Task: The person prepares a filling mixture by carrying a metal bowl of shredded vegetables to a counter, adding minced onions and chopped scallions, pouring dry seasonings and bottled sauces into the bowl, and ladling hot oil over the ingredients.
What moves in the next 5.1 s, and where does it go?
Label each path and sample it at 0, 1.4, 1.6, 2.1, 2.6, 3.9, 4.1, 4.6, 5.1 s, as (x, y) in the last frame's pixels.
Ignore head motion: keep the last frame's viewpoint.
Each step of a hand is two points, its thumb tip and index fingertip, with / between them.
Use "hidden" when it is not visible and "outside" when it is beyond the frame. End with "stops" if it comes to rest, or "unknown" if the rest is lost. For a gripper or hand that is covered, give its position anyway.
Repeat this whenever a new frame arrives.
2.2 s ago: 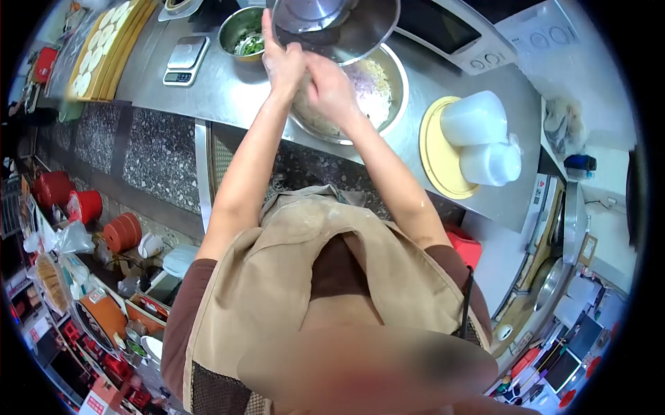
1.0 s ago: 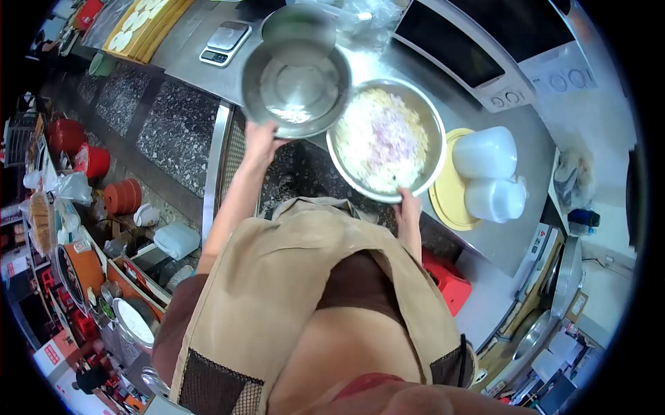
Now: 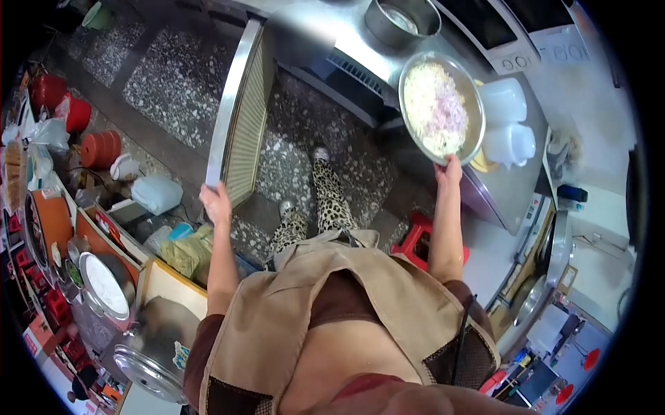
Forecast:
large steel bowl of shredded vegetables: (442, 109) (209, 58) (132, 42) outside hidden hidden hidden hidden hidden
steel fridge door: (239, 109) (323, 48) (323, 48) hidden hidden hidden hidden hidden hidden
left hand: (221, 184)/(204, 183) (206, 125)/(209, 119) (141, 104)/(146, 100) (86, 26)/(90, 26) unknown
right hand: (447, 155)/(447, 151) (288, 78)/(286, 79) (199, 34)/(198, 37) outside unknown

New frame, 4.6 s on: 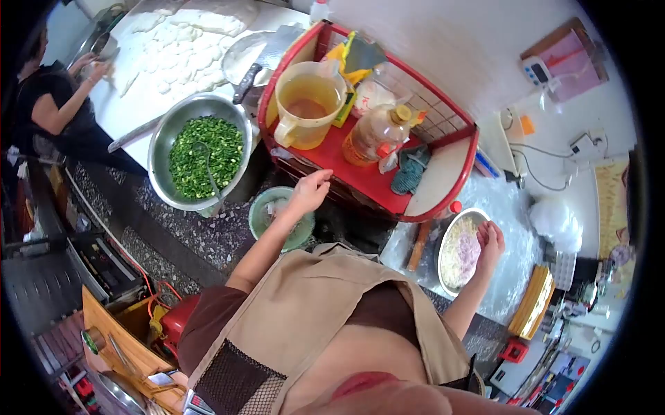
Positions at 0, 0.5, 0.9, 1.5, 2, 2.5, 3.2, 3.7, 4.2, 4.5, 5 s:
left hand: (327, 184)/(329, 171) (300, 213)/(296, 198) (319, 247)/(316, 233) (258, 234)/(255, 219) (206, 293)/(198, 283) (175, 343)/(168, 337) (140, 357)/(140, 356) (92, 341)/(95, 343) (95, 346)/(97, 347) (96, 346)/(99, 347) (99, 360)/(99, 356)
right hand: (492, 226)/(490, 222) (473, 173)/(466, 166) (407, 174)/(400, 171) (323, 154)/(317, 150) (181, 228)/(180, 227) (114, 317)/(115, 317) (85, 339)/(88, 342) (90, 334)/(97, 344) (94, 339)/(99, 345) (92, 346)/(93, 349) (88, 349)/(87, 349)

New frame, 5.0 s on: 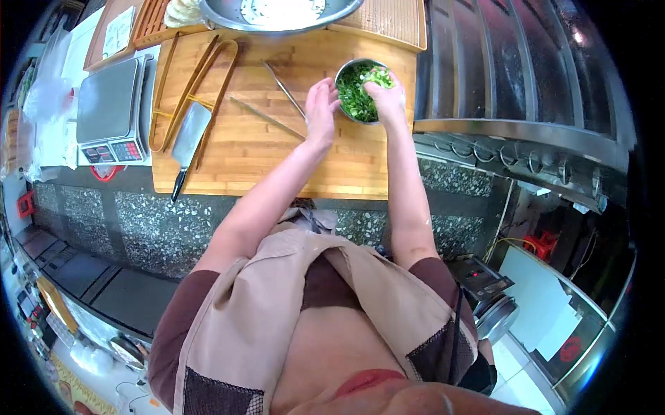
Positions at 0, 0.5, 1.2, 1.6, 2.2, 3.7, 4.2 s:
handful of chopped scallions: (378, 79) (165, 174) (101, 330) (113, 358) (120, 363) stops
left hand: (323, 83)/(329, 78) (156, 176)/(153, 167) (107, 332)/(98, 330) (121, 357)/(118, 357) (132, 366)/(133, 365) (222, 398)/(227, 390) (224, 395)/(219, 388)
right hand: (366, 83)/(373, 72) (142, 218)/(136, 196) (107, 343)/(103, 343) (116, 364)/(112, 360) (118, 360)/(119, 362) (114, 368)/(117, 372) (112, 367)/(116, 370)

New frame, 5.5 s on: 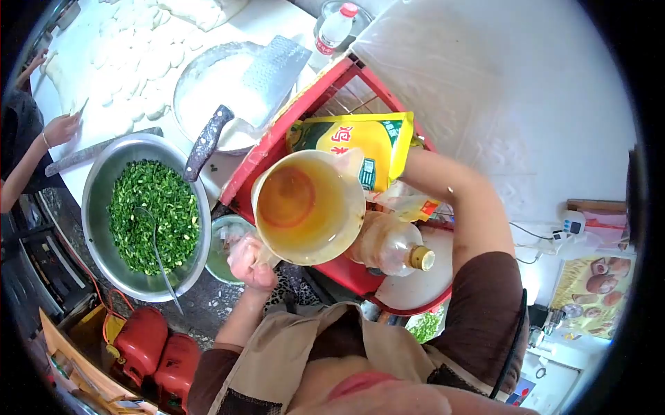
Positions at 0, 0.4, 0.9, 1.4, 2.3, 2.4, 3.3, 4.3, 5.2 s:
yellow plastic pitcher: (309, 206) (307, 206) (272, 179) (280, 193) (275, 183) (274, 181) (259, 175) (254, 151) (252, 164)
handful of yellow seasoning granules: hidden hidden (422, 161) (447, 306) (432, 312) stops
left hand: (264, 255)/(262, 256) (262, 256)/(265, 250) (237, 233)/(239, 224) (246, 234)/(255, 237) (240, 236)/(255, 235) (239, 237)/(253, 235) (226, 225)/(237, 225) (221, 192)/(235, 200) (216, 218)/(239, 213)
right hand: (311, 152)/(307, 150) (309, 138)/(306, 141) (428, 138)/(420, 152) (456, 296)/(448, 293) (467, 270)/(466, 261) (430, 214)/(426, 205) (351, 146)/(348, 148) (444, 313)/(441, 311) (438, 314)/(441, 309)

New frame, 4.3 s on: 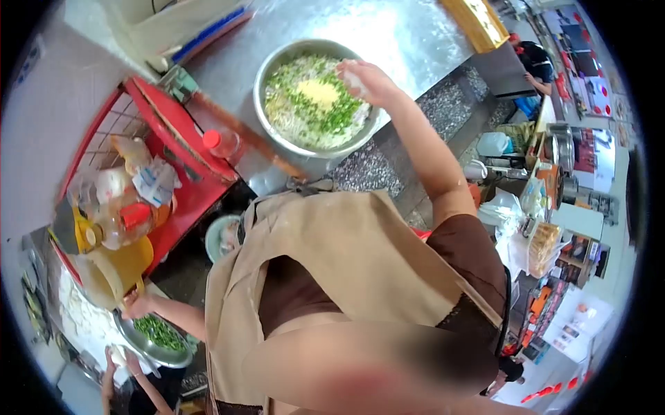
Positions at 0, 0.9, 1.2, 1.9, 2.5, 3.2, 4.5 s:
handful of white seasoning: (353, 81) (331, 86) stops
large oil bottle with yellow label: (125, 221) (125, 221) (125, 221) (125, 221) (125, 221) (104, 261) (226, 58)
gold bottle cap: (91, 237) (91, 237) (91, 237) (91, 237) (91, 237) (57, 294) hidden
left hand: (121, 312)/(128, 300) (129, 322)/(133, 302) (134, 316)/(138, 303) (141, 315)/(142, 300) (146, 313)/(150, 311) (92, 306)/(101, 290) (124, 71)/(125, 85)
right hand: (344, 66)/(339, 69) (338, 80)/(336, 67) (272, 85)/(265, 73) (115, 197)/(115, 198) (89, 148)/(89, 145) (349, 65)/(346, 58) (353, 93)/(345, 75)

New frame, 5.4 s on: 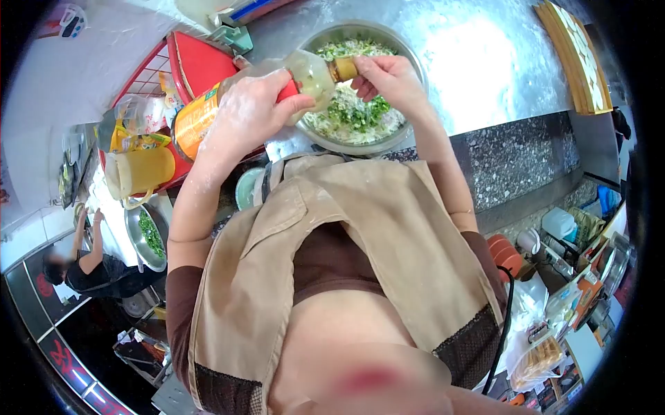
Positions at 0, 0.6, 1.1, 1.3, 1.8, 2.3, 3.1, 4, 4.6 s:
large oil bottle with yellow label: (249, 102) (265, 110) (239, 71) (242, 68) (243, 51) (257, 29) outside (252, 75) (258, 129)
gold bottle cap: (345, 68) (355, 80) (412, 71) (408, 72) (393, 70) (382, 70) (397, 68) (386, 75) (329, 93)
left hand: (311, 99)/(286, 92) (314, 92)/(288, 94) (322, 96)/(298, 79) (320, 97)/(301, 80) (312, 98)/(304, 88) (317, 81)/(312, 85) (355, 39)/(354, 38) (327, 87)/(292, 75) (300, 125)/(276, 121)
right hand: (357, 59)/(350, 73) (360, 89)/(354, 71) (413, 79)/(415, 63) (407, 80)/(408, 66) (393, 78)/(394, 65) (382, 77)/(380, 65) (397, 74)/(395, 66) (388, 77)/(386, 69) (339, 100)/(330, 81)

